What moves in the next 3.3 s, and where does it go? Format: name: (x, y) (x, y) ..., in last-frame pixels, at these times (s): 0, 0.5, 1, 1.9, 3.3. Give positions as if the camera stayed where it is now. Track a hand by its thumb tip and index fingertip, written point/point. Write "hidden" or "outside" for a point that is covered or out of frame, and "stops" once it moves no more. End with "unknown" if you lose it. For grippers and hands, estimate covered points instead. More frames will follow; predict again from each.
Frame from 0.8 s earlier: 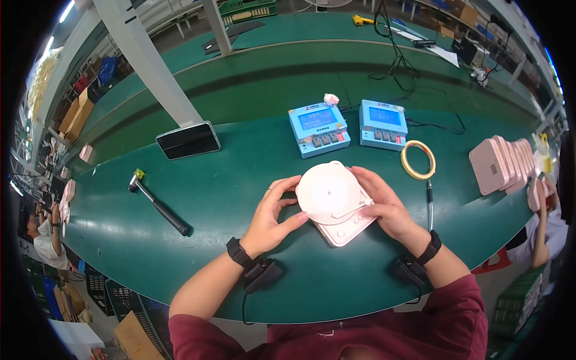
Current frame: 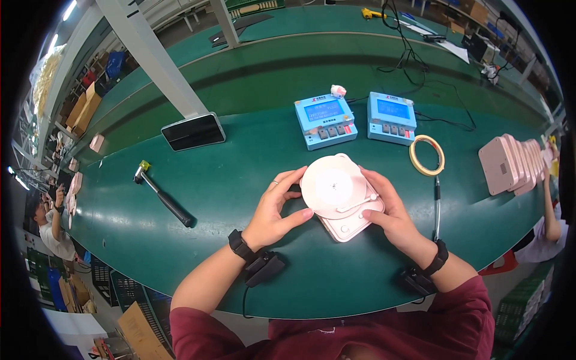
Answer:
right hand: (364, 217)/(362, 170) (361, 218)/(360, 174) (363, 216)/(360, 175) (361, 239)/(357, 225) (355, 241)/(347, 226)

